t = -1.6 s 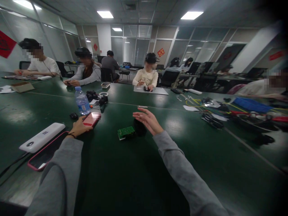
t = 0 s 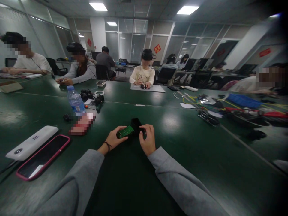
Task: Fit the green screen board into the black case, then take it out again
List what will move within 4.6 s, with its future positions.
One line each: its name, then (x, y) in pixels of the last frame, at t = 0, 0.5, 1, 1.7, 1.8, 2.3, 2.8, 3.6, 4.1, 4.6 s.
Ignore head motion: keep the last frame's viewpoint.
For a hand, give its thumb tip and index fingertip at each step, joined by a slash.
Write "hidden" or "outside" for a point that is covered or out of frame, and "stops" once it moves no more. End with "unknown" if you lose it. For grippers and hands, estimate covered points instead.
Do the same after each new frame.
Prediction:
green circuit board with small screen: (126, 131) (121, 129) (125, 128) (136, 129) (137, 129) (134, 128) (133, 131) (142, 134) (185, 136) (231, 138)
black case: (137, 127) (138, 127) (137, 134) (135, 138) (135, 138) (129, 134) (128, 135) (141, 137) (184, 139) (230, 141)
left hand: (128, 138)/(127, 127) (123, 131)/(120, 123) (124, 132)/(122, 121) (136, 134)/(134, 120) (136, 134)/(134, 119) (129, 141)/(129, 126) (128, 140)/(130, 129) (128, 140)/(129, 127) (127, 138)/(128, 127) (127, 135)/(128, 126)
right hand: (142, 132)/(140, 127) (137, 133)/(142, 126) (145, 137)/(139, 126) (139, 133)/(137, 123) (138, 132)/(137, 124) (136, 130)/(135, 124) (135, 134)/(134, 127) (144, 140)/(143, 132) unknown

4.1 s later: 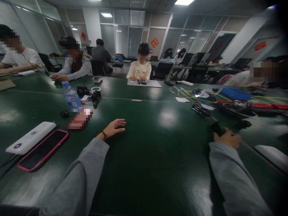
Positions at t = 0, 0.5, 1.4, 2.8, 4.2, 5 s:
green circuit board with small screen: (177, 126) (219, 127) (123, 127) (118, 126) (122, 127) (123, 125)
black case: (177, 129) (218, 129) (125, 123) (139, 125) (142, 131) (189, 135)
left hand: (124, 130)/(125, 120) (124, 127)/(124, 120) (119, 117)/(129, 122) (114, 117)/(126, 117) (118, 117)/(130, 118) (117, 116)/(129, 117)

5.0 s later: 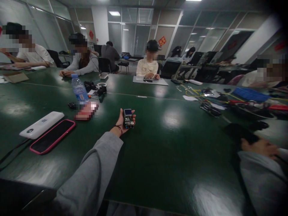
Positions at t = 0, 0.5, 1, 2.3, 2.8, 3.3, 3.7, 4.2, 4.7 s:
green circuit board with small screen: (129, 118) (130, 118) (134, 115) hidden hidden hidden (138, 123) (140, 125) (140, 125)
black case: (201, 128) (242, 132) (242, 132) (242, 132) (242, 132) (170, 127) (137, 125) (139, 127) (140, 127)
left hand: (123, 109)/(134, 111) (123, 109)/(134, 112) (122, 108)/(134, 111) (127, 109)/(133, 111) (127, 109)/(132, 111) (127, 109)/(132, 110) (128, 111)/(130, 110) (137, 120)/(135, 114) (137, 122)/(136, 115)

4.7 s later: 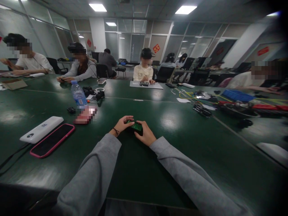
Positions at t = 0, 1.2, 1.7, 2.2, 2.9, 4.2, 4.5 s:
green circuit board with small screen: (137, 127) (140, 119) (137, 120) (136, 119) (137, 119) (136, 118) hidden
black case: (136, 128) (141, 121) (138, 122) (137, 120) (138, 120) (141, 120) (134, 125)
left hand: (134, 124)/(133, 117) (134, 119)/(132, 115) (139, 122)/(134, 117) (138, 123)/(133, 112) (139, 124)/(134, 112) (136, 117)/(137, 116) unknown
right hand: (136, 133)/(137, 122) (141, 127)/(145, 118) (139, 129)/(142, 120) (140, 125)/(141, 121) (140, 126)/(141, 121) (141, 125)/(143, 116) (135, 131)/(136, 119)

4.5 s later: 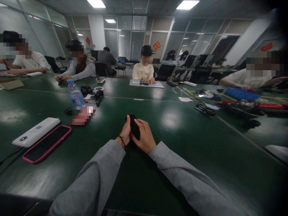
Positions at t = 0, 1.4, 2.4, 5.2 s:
green circuit board with small screen: hidden (136, 128) (133, 127) (127, 122)
black case: (134, 127) (145, 119) (146, 121) (220, 127)
right hand: (134, 133)/(136, 120) (153, 120)/(151, 115) (149, 120)/(149, 117) (202, 124)/(222, 117)

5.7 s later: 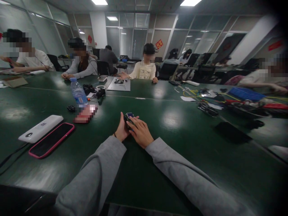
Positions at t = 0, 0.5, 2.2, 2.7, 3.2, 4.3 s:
green circuit board with small screen: (130, 120) (139, 118) hidden hidden (196, 116) (135, 124)
black case: (233, 133) (233, 133) (233, 133) (206, 123) (195, 119) (134, 125)
left hand: (123, 113)/(135, 115) (120, 117)/(127, 119) (128, 113)/(134, 113) (128, 113)/(134, 113) (125, 111)/(130, 111) (134, 119)/(132, 112)
right hand: (131, 131)/(126, 122) (137, 125)/(142, 114) unknown

